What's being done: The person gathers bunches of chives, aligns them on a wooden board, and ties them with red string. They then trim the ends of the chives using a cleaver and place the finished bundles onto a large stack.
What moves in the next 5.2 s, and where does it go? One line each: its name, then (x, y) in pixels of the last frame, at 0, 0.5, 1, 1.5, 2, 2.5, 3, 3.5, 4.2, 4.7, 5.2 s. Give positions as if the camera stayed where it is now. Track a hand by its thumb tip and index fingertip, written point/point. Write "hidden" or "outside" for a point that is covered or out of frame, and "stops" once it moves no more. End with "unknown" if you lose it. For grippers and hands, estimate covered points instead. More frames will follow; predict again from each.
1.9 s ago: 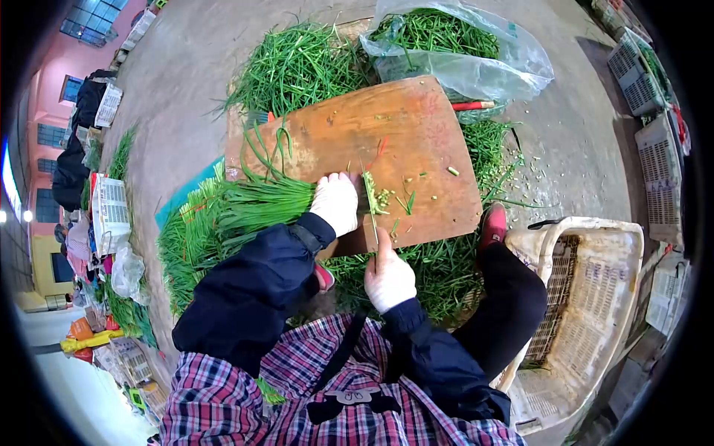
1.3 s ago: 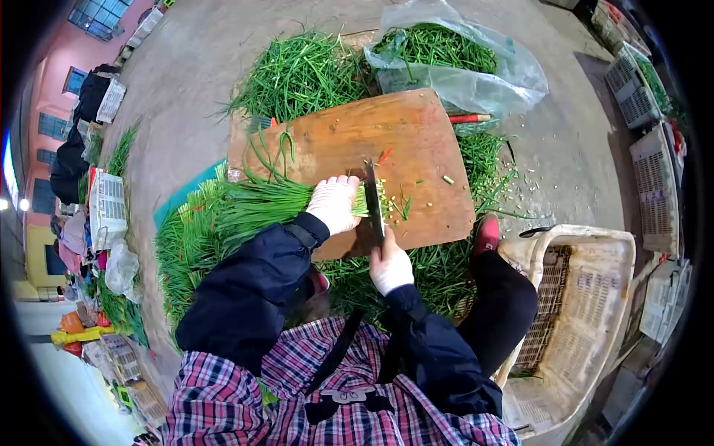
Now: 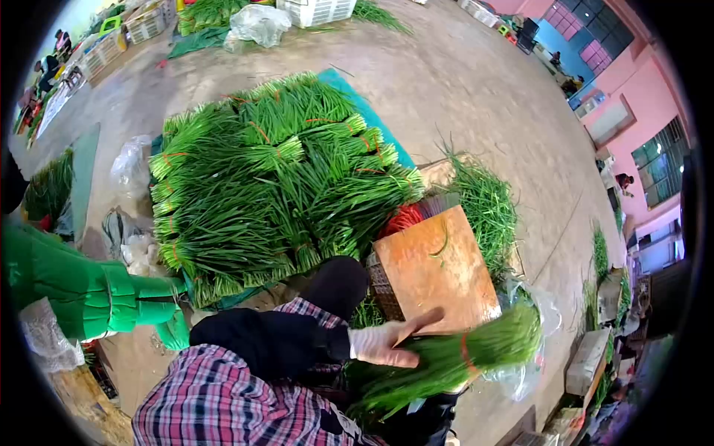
tied bundle of chives: (441, 362) (335, 147) (363, 153) (371, 189) (355, 177) stops
black-handled cleaver: hidden (462, 363) (462, 363) (462, 363) (462, 365) (453, 330) (463, 395) (475, 366) hidden hidden hidden
red string: hidden hidden hidden hidden hidden hidden hidden hidden hidden (409, 220) (455, 167)
left hand: (420, 359)/(442, 301) (326, 138)/(321, 123) (367, 146)/(373, 124) (372, 181)/(381, 162) (307, 227)/(315, 205) (299, 225)/(306, 202) (359, 242)/(371, 219) (323, 244)/(321, 242) (361, 237)/(363, 225) (416, 239)/(418, 228) (432, 238)/(435, 220)
right hand: (482, 344)/(464, 330) (371, 284)/(382, 260) (387, 316)/(385, 312) (374, 326)/(373, 324) (436, 375)/(457, 375) (441, 348)/(455, 344) (452, 395)/(454, 395) (470, 375)/(470, 372) (417, 215)/(420, 210) (404, 205)/(408, 205) (456, 173)/(454, 175)

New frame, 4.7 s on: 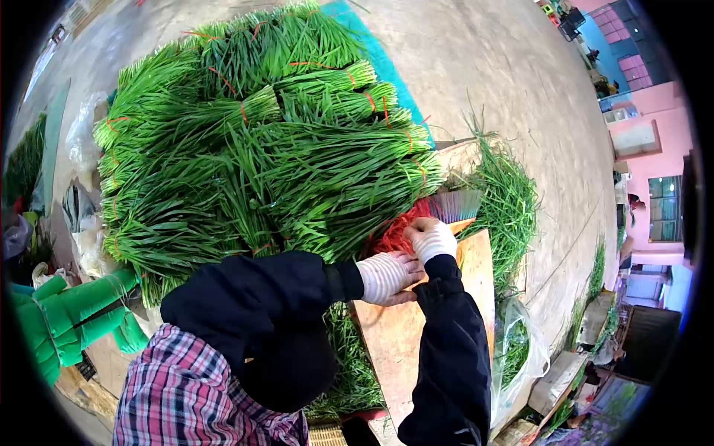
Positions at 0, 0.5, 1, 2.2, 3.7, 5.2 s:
red string: (411, 232) (502, 193) (453, 391) (385, 415) (439, 341) (439, 341)
loose bunch of chives: hidden hidden hidden hidden (337, 431) outside
left hand: (412, 297)/(418, 275) (434, 319)/(448, 281) (488, 426)/(478, 427) outside (467, 301)/(454, 295) outside
right hand: (407, 229)/(413, 228) (513, 259)/(507, 258) (449, 431)/(454, 424) outside (338, 432)/(340, 438) outside

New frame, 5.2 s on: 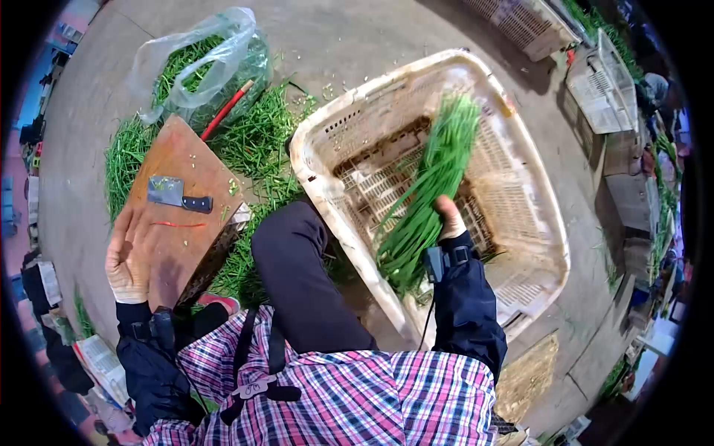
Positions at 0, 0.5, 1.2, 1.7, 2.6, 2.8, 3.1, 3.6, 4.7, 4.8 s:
loose bunch of chives: (430, 195) (543, 151) (113, 322) (99, 286) (65, 250) (53, 221) (65, 149) (109, 115) (81, 111) (82, 111)
left hand: (117, 237)/(132, 214) (73, 346)/(205, 353) (93, 316)/(114, 301) (108, 306)/(120, 306) (85, 263)/(73, 237) (64, 239)/(49, 203) (73, 170)/(69, 143) (116, 129)/(111, 117) (77, 114)/(92, 92) (81, 102)/(96, 85)
right hand: (442, 201)/(426, 188) (377, 286)/(368, 96) (140, 345)/(124, 360) (149, 331)/(140, 344) (63, 289)/(64, 259) (50, 237)/(54, 212) (72, 160)/(73, 145) (108, 118)/(114, 115) (102, 119)/(107, 92) (120, 85)/(128, 54)

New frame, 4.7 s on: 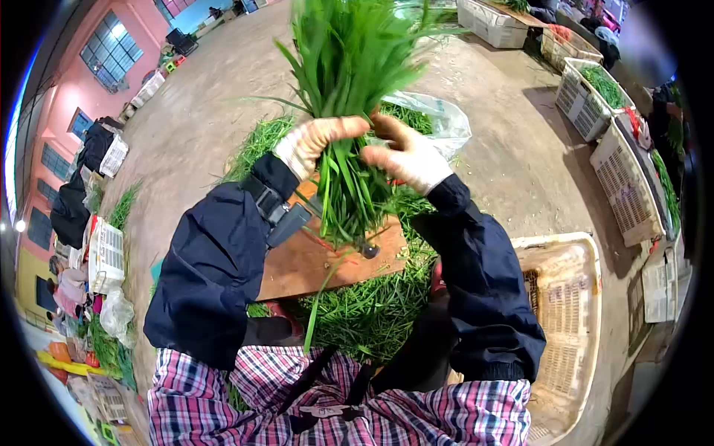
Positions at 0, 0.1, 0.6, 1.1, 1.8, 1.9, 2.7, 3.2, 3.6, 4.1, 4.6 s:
loose bunch of chives: (348, 123) (343, 119) (352, 149) (224, 218) (166, 283) (162, 285) (153, 301) (139, 308) (134, 321) (142, 346) (183, 289)
left hand: (357, 129)/(369, 117) (355, 115)/(366, 108) (358, 138)/(363, 133) (202, 186)/(225, 176) (131, 264)/(136, 262) (127, 265)/(134, 266) (124, 285)/(132, 278) (105, 294)/(115, 293) (103, 313)/(111, 308) (102, 334)/(115, 331) (130, 289)/(137, 284)
right hand: (371, 154)/(374, 126) (410, 146)/(414, 115) (468, 188)/(466, 169) (335, 268)/(356, 213) (339, 334)/(341, 322) (348, 335)/(346, 316) (293, 332)/(297, 329) (279, 329)/(246, 300) (313, 341)/(312, 330) (231, 328)/(224, 316) (306, 336)/(312, 334)

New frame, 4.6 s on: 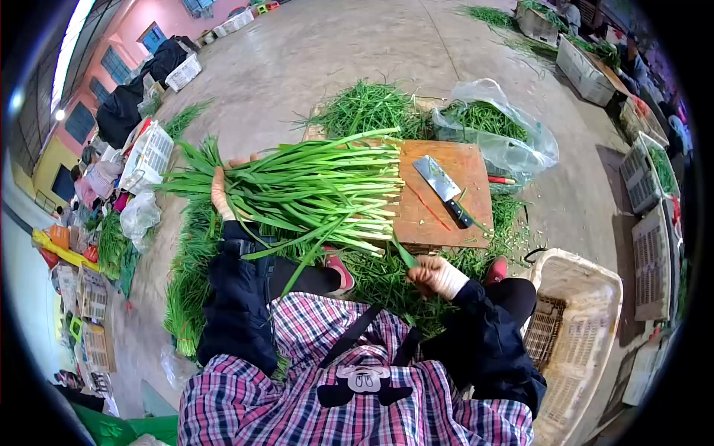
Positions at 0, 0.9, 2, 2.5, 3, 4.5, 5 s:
loose bunch of chives: (288, 190) (270, 184) (278, 193) (281, 200) (280, 203) (276, 209) (288, 212)
left hand: (218, 169)/(231, 166) (211, 162)/(221, 162) (211, 179)/(222, 175) (217, 178)/(229, 174) (213, 176)/(233, 167) (213, 188)/(224, 183) (220, 181)/(241, 176)
right hand: (414, 274)/(413, 276) (392, 297)/(394, 296) (423, 304)/(428, 266) (385, 219)/(385, 202) (429, 294)/(434, 259) (424, 281)/(425, 256) (386, 217)/(382, 197)

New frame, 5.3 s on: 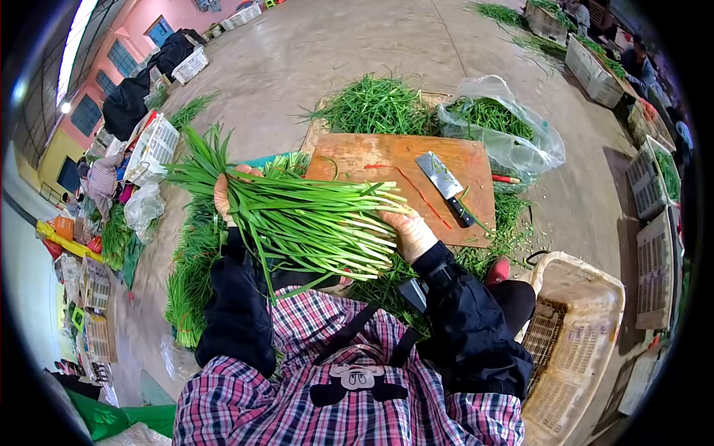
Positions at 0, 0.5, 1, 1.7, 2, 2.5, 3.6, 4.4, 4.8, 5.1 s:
loose bunch of chives: (288, 209) (276, 207) (268, 207) (283, 209) (273, 210) (270, 207) (268, 221) (267, 225) (269, 221) (268, 216)
left hand: (221, 174)/(241, 172) (215, 171)/(231, 165) (210, 171)/(222, 168) (234, 176)/(250, 172) (215, 171)/(222, 179) (208, 178)/(215, 182) (211, 196)/(223, 193) (202, 199)/(213, 198) (205, 198)/(217, 199) (198, 195)/(210, 189)
right hand: (380, 215)/(375, 201) (417, 269)/(413, 264) (391, 251)/(398, 219) (399, 224)/(398, 223) (444, 235)/(443, 232) (406, 245)/(402, 233) (363, 234)/(368, 235) (363, 236)/(359, 224) (364, 257)/(356, 261) (429, 276)/(426, 248)

